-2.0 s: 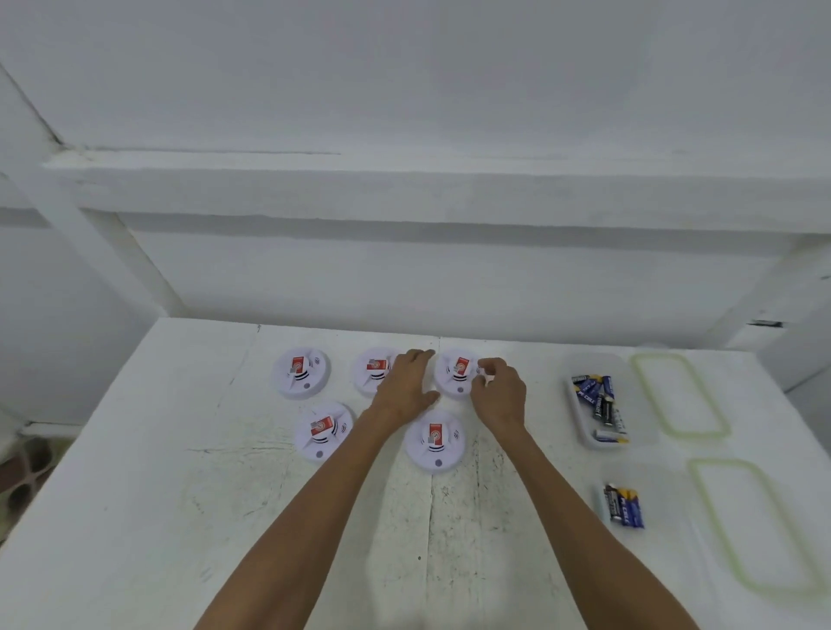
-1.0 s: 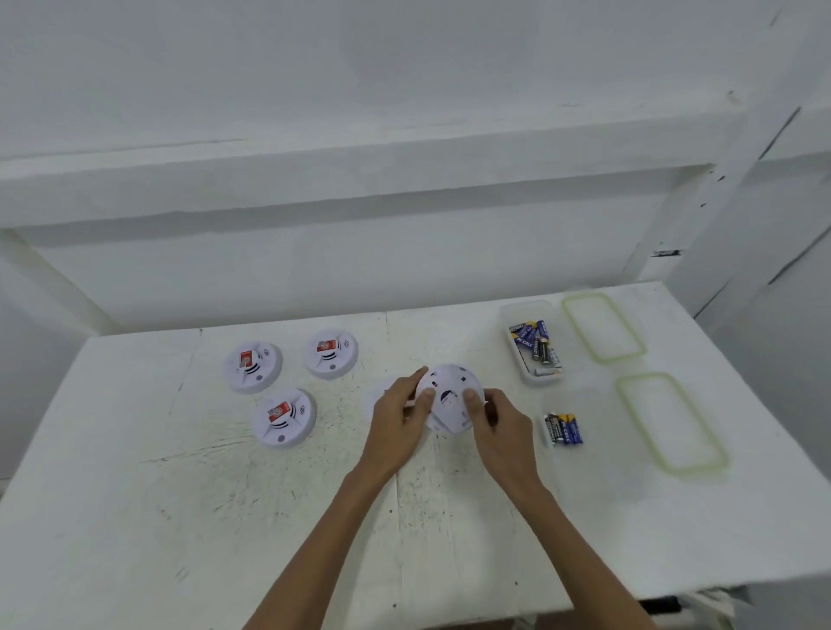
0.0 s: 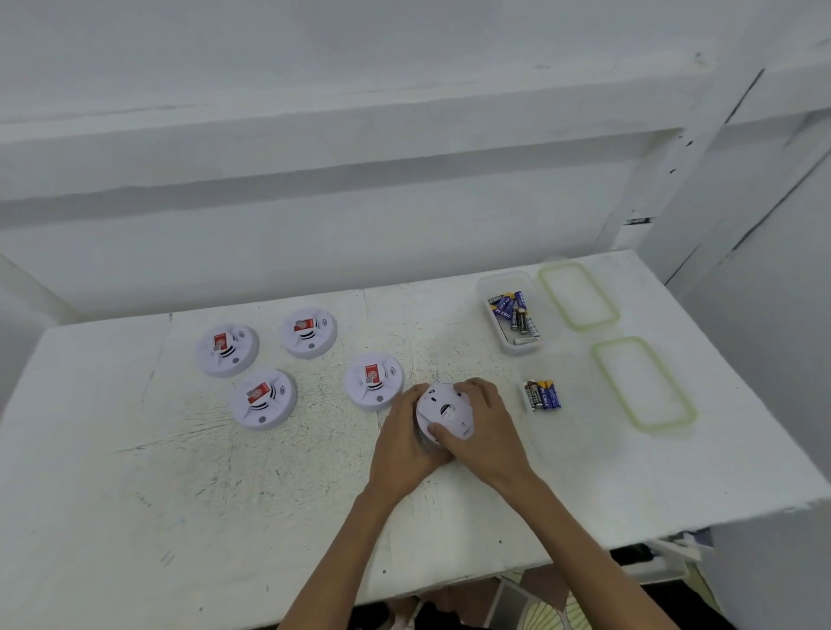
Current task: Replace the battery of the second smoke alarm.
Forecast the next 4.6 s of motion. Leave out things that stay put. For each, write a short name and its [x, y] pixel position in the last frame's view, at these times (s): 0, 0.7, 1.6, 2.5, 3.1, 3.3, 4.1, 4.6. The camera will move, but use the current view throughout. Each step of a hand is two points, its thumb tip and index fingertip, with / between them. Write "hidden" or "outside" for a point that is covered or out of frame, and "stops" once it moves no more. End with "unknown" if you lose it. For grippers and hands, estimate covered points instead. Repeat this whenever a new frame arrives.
white mounting plate: [445, 409] [445, 408] [439, 406] [440, 412] [453, 397] [463, 373] [461, 381] [457, 378]
left hand: [462, 442]/[431, 391] [457, 450]/[435, 393] [461, 452]/[438, 389] [458, 451]/[450, 399] [468, 448]/[444, 408] [460, 453]/[435, 395] [457, 451]/[427, 398] [452, 448]/[424, 393]
right hand: [433, 427]/[456, 388] [443, 437]/[452, 386] [444, 438]/[451, 375] [441, 440]/[463, 406] [466, 403]/[468, 401] [482, 378]/[479, 374] [480, 384]/[476, 383] [458, 388]/[463, 381]

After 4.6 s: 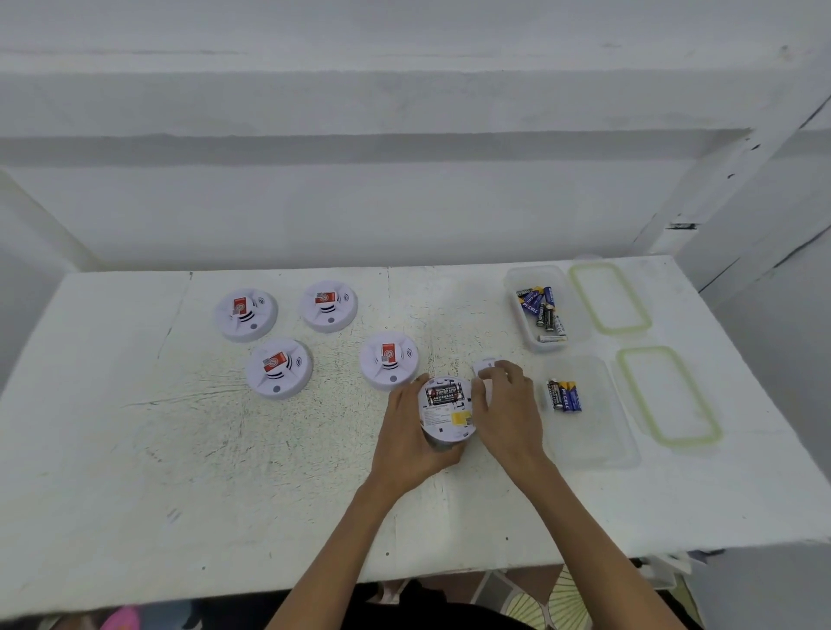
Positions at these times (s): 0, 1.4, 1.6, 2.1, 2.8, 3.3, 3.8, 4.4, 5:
white mounting plate: [486, 372] hidden hidden [501, 381] stops
black AA battery: [445, 399] [441, 397] [440, 396] [576, 357] [578, 388] [569, 399] stops
black AA battery: [443, 391] [436, 391] [434, 391] [447, 391] [451, 392] [451, 395] [448, 389] [484, 383] [526, 375]
right hand: [479, 380]/[484, 373] [448, 376]/[452, 385] [447, 379]/[460, 372] [569, 353]/[582, 343] [560, 381]/[560, 374] [465, 392]/[470, 389] [449, 387]/[444, 375] [451, 390]/[455, 381] [520, 364]/[526, 361]

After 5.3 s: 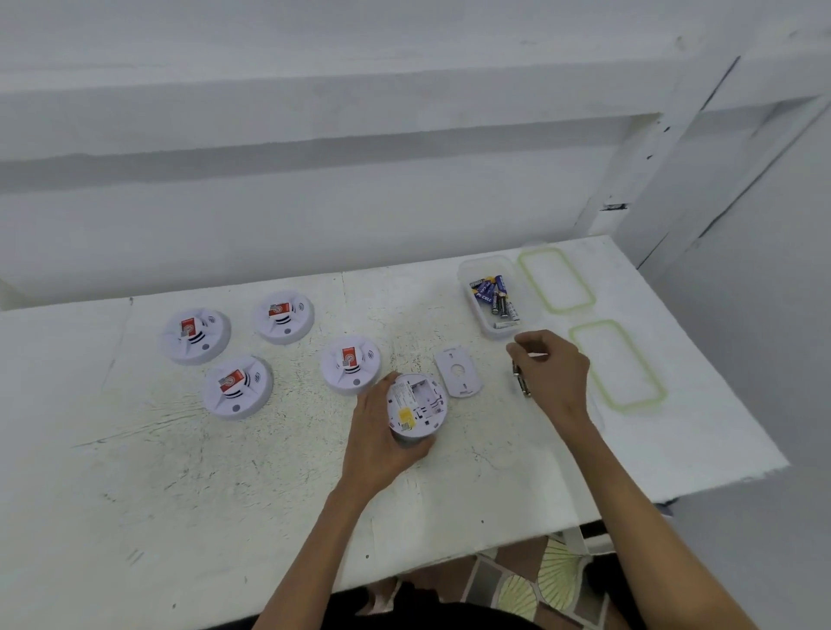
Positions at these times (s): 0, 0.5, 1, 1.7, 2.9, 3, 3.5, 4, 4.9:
black AA battery: [534, 356] [548, 362] [542, 362] hidden [537, 377] stops
blue and yellow AA battery: hidden hidden hidden hidden [432, 379] [430, 381] [429, 397] stops
right hand: [516, 344]/[518, 342] [541, 365]/[537, 354] [542, 360]/[535, 351] [488, 293]/[482, 286] [429, 369]/[433, 360] [426, 374]/[430, 365] [425, 388]/[432, 390] [500, 291]/[489, 290] [499, 300]/[494, 300]

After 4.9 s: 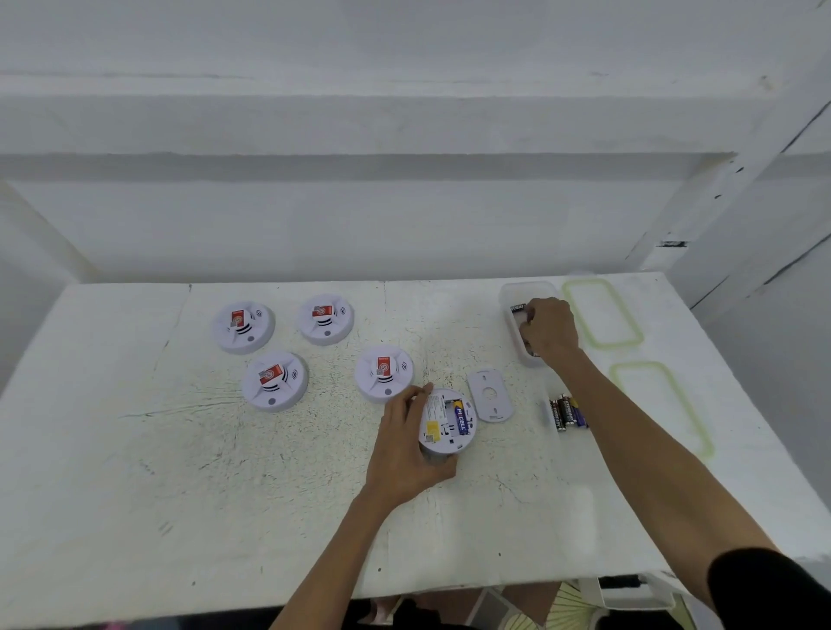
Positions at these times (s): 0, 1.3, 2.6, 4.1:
blue and yellow AA battery: hidden [473, 374] [447, 419] [445, 416]
right hand: [535, 328]/[529, 327] [464, 353]/[485, 363] [447, 434]/[457, 399] [474, 411]/[499, 382]

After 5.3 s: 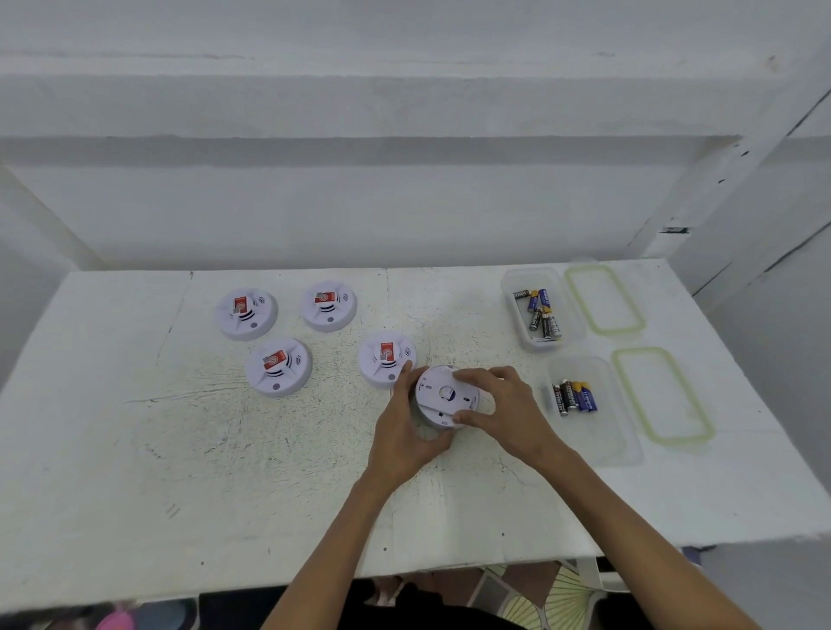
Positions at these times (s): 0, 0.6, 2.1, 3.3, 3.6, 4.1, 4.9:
left hand: [460, 429]/[419, 363] [464, 429]/[425, 367] [470, 427]/[441, 368] [469, 428]/[435, 376] [475, 434]/[447, 371] [474, 433]/[444, 378] [473, 438]/[442, 377]
right hand: [454, 415]/[456, 373] [457, 419]/[457, 378] [434, 414]/[449, 376] [434, 413]/[458, 381] [447, 419]/[466, 384] stops

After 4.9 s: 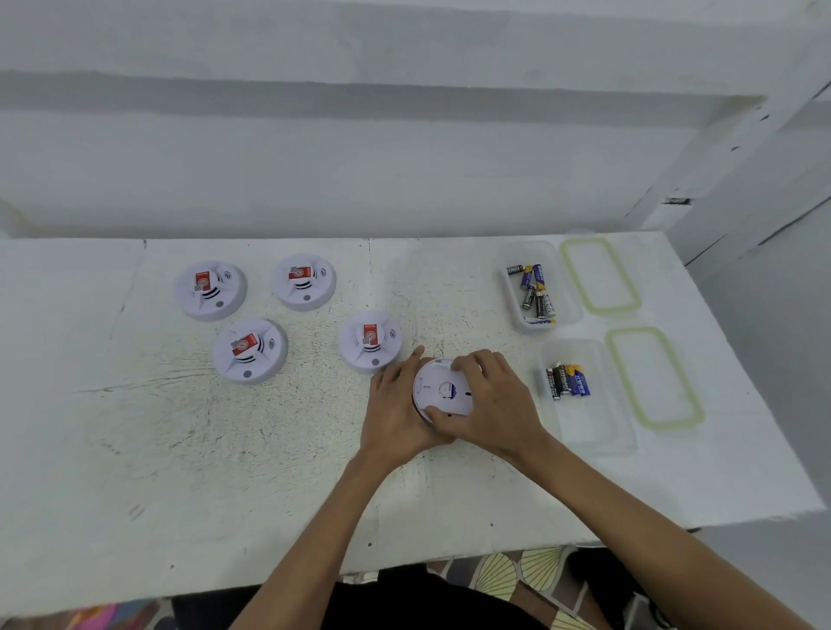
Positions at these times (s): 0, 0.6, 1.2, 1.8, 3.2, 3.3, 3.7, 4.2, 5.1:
white round smoke alarm: [441, 391] [445, 394] [455, 358] [455, 342] [449, 335] stops
left hand: [462, 428]/[430, 361] [470, 419]/[431, 362] [434, 388]/[427, 348] [429, 338]/[425, 318] [455, 358]/[429, 314] [455, 359]/[430, 313] [457, 361]/[433, 313] [467, 359]/[433, 313] [432, 332]/[430, 311]
right hand: [430, 410]/[458, 373] [469, 402]/[457, 369] [476, 372]/[477, 359] [484, 342]/[468, 351] [473, 329]/[452, 332] stops

